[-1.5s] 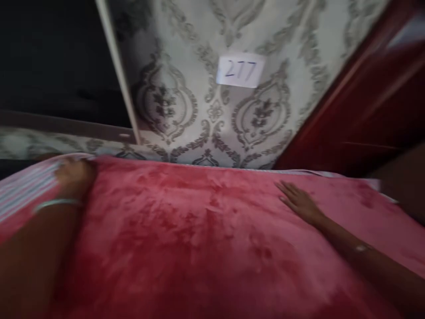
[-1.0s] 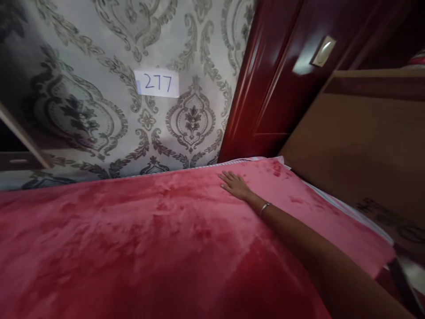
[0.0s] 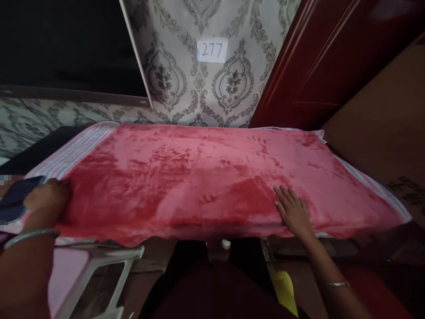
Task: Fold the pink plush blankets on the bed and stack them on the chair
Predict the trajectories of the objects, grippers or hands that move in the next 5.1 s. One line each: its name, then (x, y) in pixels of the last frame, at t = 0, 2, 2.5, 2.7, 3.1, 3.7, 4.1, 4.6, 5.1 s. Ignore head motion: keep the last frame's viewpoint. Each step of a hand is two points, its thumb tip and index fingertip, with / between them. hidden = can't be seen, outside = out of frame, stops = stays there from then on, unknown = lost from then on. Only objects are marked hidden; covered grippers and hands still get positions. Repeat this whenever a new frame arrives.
pink plush blanket: (209, 177) (205, 165) (200, 160) (200, 162) (212, 161) (216, 156) (216, 158) (217, 157) (214, 164)
right hand: (275, 201)/(272, 188) (291, 176)/(292, 166) (335, 173)/(338, 169) (334, 174)/(338, 169) (276, 159)/(276, 150) (330, 161)/(334, 157) (320, 153)/(319, 148) (307, 147)/(306, 142) (320, 148)/(322, 146)

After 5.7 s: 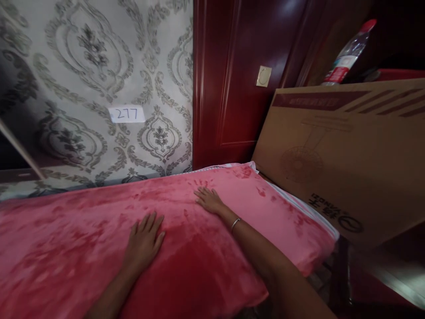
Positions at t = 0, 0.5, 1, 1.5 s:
pink plush blanket: (149, 244) (160, 233) (159, 252) (159, 256)
right hand: (196, 200)/(195, 192) (245, 177)/(246, 174) (241, 178)/(244, 175) (195, 208)/(195, 199)

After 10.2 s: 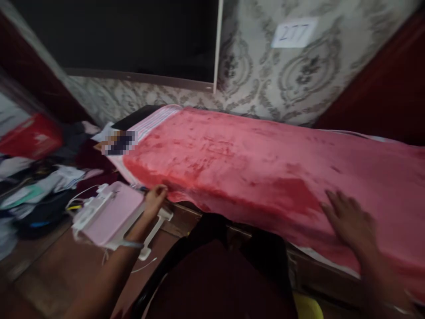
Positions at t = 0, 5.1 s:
pink plush blanket: (259, 173) (246, 167)
left hand: (169, 188)/(167, 190) (181, 139)/(177, 133)

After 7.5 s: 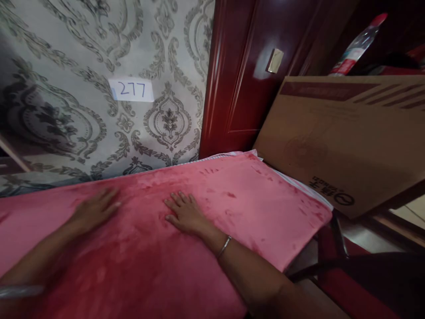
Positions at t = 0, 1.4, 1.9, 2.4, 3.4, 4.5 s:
pink plush blanket: (146, 248) (174, 224) (172, 228) (177, 226) (160, 237) (173, 261)
left hand: (112, 200)/(113, 192) (135, 214)/(141, 195) unknown
right hand: (164, 218)/(164, 201) (246, 161)/(247, 158) (235, 161)/(234, 157) (245, 157)/(248, 155) (283, 186)/(284, 181) (225, 231)/(219, 215)

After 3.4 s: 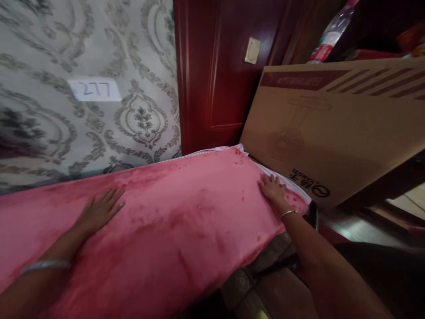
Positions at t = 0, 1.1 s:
pink plush blanket: (129, 235) (141, 257)
left hand: (124, 198)/(124, 189) (43, 292)/(44, 265)
right hand: (261, 181)/(264, 176) (195, 227)/(193, 212)

